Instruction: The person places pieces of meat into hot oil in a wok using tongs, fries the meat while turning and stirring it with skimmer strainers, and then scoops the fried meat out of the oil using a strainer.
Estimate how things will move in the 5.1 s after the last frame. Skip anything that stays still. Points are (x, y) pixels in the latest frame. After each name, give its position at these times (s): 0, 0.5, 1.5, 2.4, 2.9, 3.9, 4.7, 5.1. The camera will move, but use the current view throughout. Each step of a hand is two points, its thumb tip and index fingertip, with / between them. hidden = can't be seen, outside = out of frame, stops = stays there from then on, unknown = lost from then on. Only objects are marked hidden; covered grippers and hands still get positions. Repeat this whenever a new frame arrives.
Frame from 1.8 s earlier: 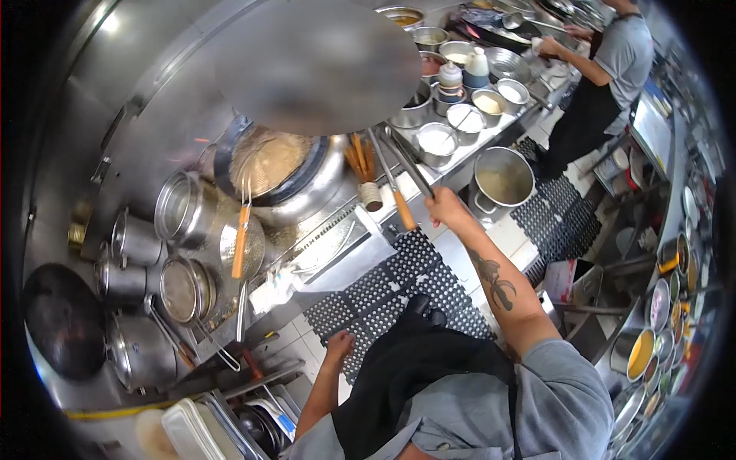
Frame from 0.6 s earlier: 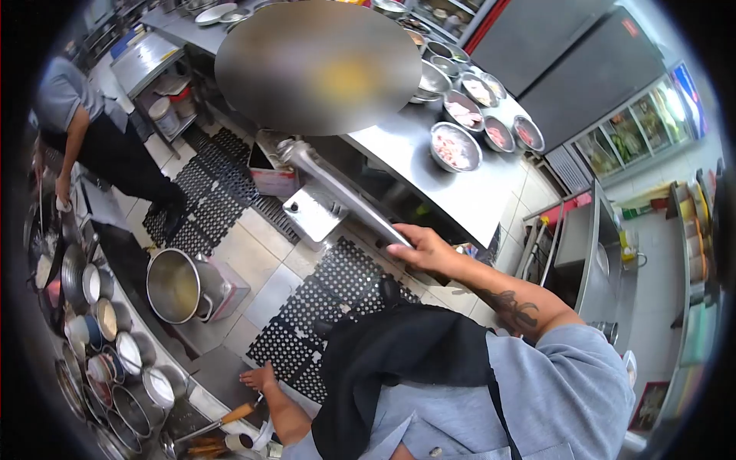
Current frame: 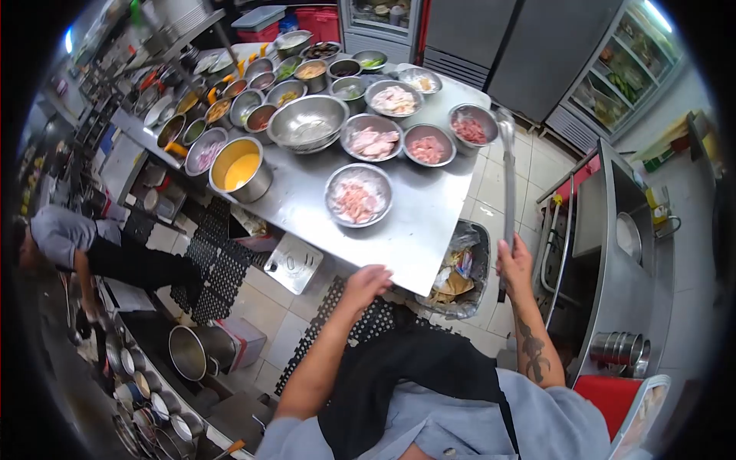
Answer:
long metal tongs: (508, 195) (573, 284) (317, 284) (195, 421) outside hidden hidden outside
small steel bowl: (473, 125) (476, 126) (253, 309) (204, 452) outside outside outside outside
heap of raw red meat pieces: (469, 130) (474, 130) (248, 312) (210, 453) outside outside outside outside
left hand: (385, 274)/(386, 269) (474, 138)/(473, 142) (257, 335)/(257, 331) (230, 459)/(225, 456) outside outside outside outside
right hand: (501, 242)/(502, 232) (554, 316)/(558, 310) (406, 280)/(380, 262) (217, 399)/(193, 392) outside unknown

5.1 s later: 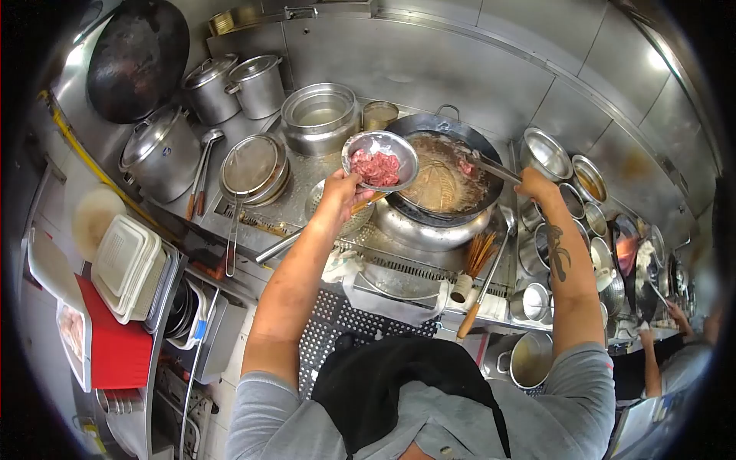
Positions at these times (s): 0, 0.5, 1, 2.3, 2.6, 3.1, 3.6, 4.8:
long metal tongs: (498, 170) (464, 152) (472, 155) (473, 178) (460, 181) (490, 143) (496, 166) (456, 164)
small steel bowl: (379, 161) (375, 158) (398, 160) (404, 167) (412, 172) (418, 157) (396, 158) (413, 155)
heap of raw red meat pieces: (375, 168) (370, 163) (393, 166) (396, 170) (405, 178) (416, 164) (393, 166) (407, 162)
left hand: (359, 175)/(363, 171) (355, 172)/(357, 170) (377, 170)/(380, 169) (379, 177)/(381, 176) (386, 180)/(388, 180) (397, 165)/(399, 164) (378, 169)/(373, 172) (388, 168)/(388, 168)
right hand: (516, 188)/(526, 186) (510, 183)/(509, 159) (518, 190)/(514, 172) (515, 213)/(514, 182) (506, 211)/(501, 190) (535, 180)/(534, 158) (513, 189)/(519, 180) (507, 195)/(501, 172)

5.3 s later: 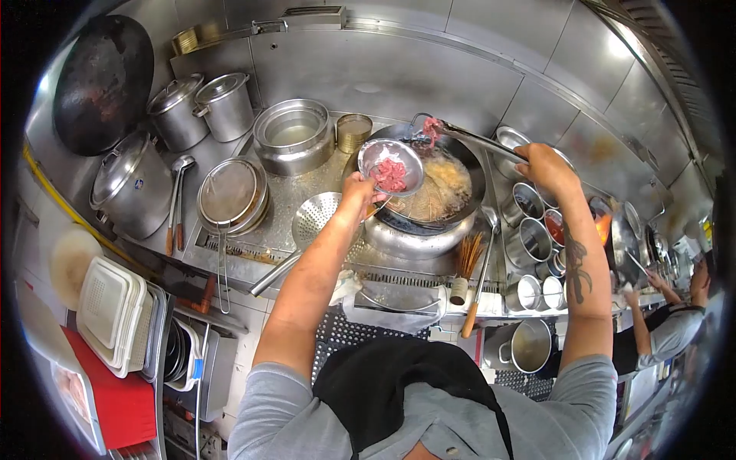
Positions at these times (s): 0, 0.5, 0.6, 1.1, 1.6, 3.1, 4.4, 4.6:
long metal tongs: (485, 143) (458, 147) (456, 130) (444, 169) (473, 151) (451, 177) (453, 138) (450, 150)
small steel bowl: (390, 168) (363, 176) (361, 174) (387, 164) (382, 166) (391, 164) (357, 167) (365, 165)
heap of raw red meat pieces: (389, 176) (362, 183) (360, 181) (381, 171) (381, 176) (384, 170) (353, 178) (359, 175)
left hand: (377, 177)/(374, 179) (347, 188)/(346, 190) (346, 187)/(345, 189) (367, 182)/(368, 181) (369, 177)/(365, 181) (372, 183)/(374, 180) (342, 184)/(343, 182) (345, 182)/(348, 180)
right hand: (522, 170)/(519, 155) (482, 165)/(488, 157) (489, 153)/(493, 141) (493, 191)/(486, 171) (511, 174)/(509, 162) (503, 196)/(496, 181) (483, 161)/(488, 152) (489, 175)/(487, 151)

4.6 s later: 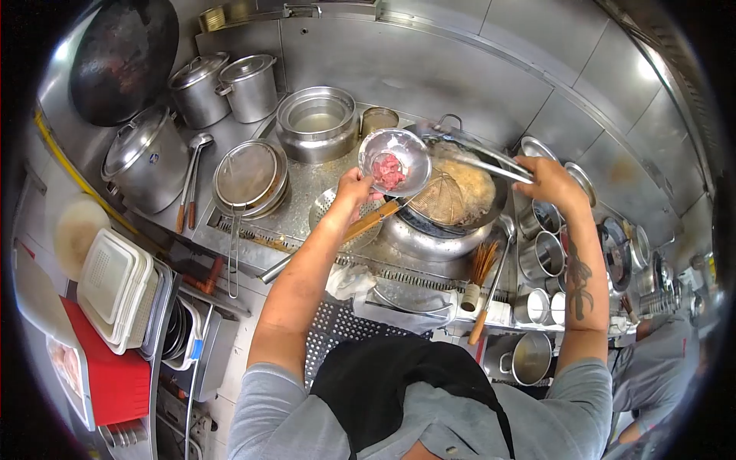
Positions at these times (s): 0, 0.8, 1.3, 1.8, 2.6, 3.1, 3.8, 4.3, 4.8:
long metal tongs: (485, 158) (477, 189) (477, 181) (475, 164) (456, 172) (468, 167) (513, 154) (512, 290) (515, 308)
small steel bowl: (394, 162) (419, 169) (419, 163) (389, 158) (392, 158) (378, 165) (324, 196) (362, 239) (478, 309)
heap of raw red meat pieces: (388, 171) (411, 174) (413, 171) (437, 150) hidden hidden hidden hidden hidden
left hand: (373, 177)/(375, 175) (388, 180)/(391, 177) (395, 173)/(399, 171) (376, 166)/(374, 169) (366, 177)/(372, 172) (360, 179)/(362, 176) (303, 220)/(305, 218) (316, 257)/(317, 253) (417, 313)/(416, 313)
right hand: (521, 188)/(521, 163) (531, 223)/(525, 190) (527, 209)/(518, 188) (502, 174)/(499, 166) (509, 197)/(502, 168) (511, 193)/(505, 176) (527, 197)/(535, 191) (508, 316)/(512, 319) (510, 334)/(520, 327)

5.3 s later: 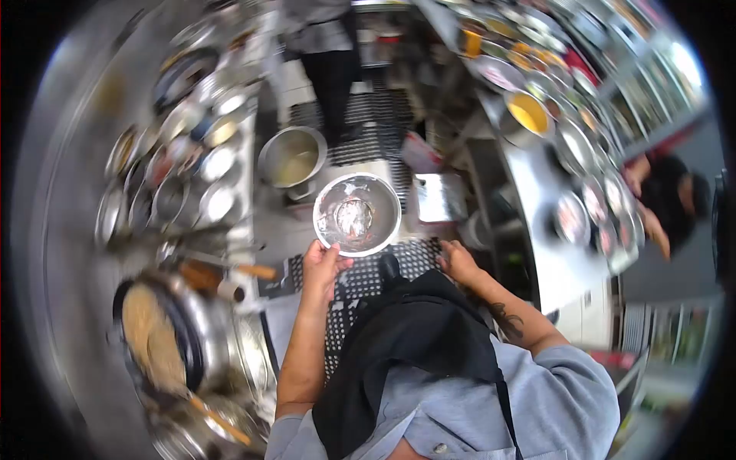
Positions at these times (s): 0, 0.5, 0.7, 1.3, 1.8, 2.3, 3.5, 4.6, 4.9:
small steel bowl: (357, 214) (573, 267) (594, 315) (657, 397) hidden hidden hidden hidden hidden
folded white towel: hidden hidden hidden hidden hidden hidden hidden (497, 320) (607, 427)
left hand: (338, 243)/(340, 240) (531, 266)/(531, 265) (560, 303)/(559, 304) (613, 380)/(613, 380) (375, 285)/(374, 284) (303, 362)/(307, 365) (407, 302)/(406, 295) unknown
right hand: (441, 258)/(443, 244) (526, 317)/(525, 314) (530, 355)/(531, 350) (518, 385)/(519, 382) (513, 305)/(513, 293) (368, 306)/(356, 297) (429, 295)/(426, 293) (525, 311)/(485, 307) (630, 425)/(522, 410)

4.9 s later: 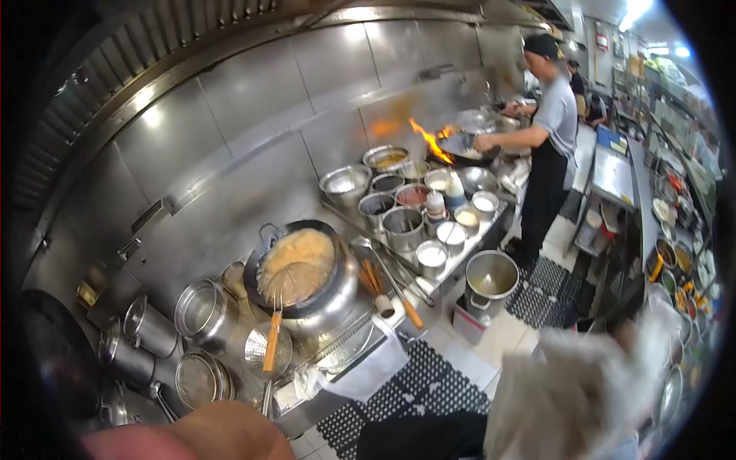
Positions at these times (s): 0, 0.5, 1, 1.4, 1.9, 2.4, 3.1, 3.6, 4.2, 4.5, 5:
folded white towel: (569, 391) hidden hidden hidden (515, 394) (525, 419) hidden hidden hidden hidden hidden
thin white cloth: (370, 366) (370, 366) (370, 366) (370, 366) (370, 366) (370, 366) (371, 363) (375, 378) (372, 386) (381, 383) (370, 366)
right hand: (581, 373)/(548, 327) (434, 451)/(407, 435) outside (572, 459)/outside (523, 390)/(510, 382) (527, 437)/(513, 416) (510, 423)/(504, 418) (474, 391)/(470, 395) (493, 329)/(487, 330) (469, 350)/(462, 345) (511, 356)/(512, 351)

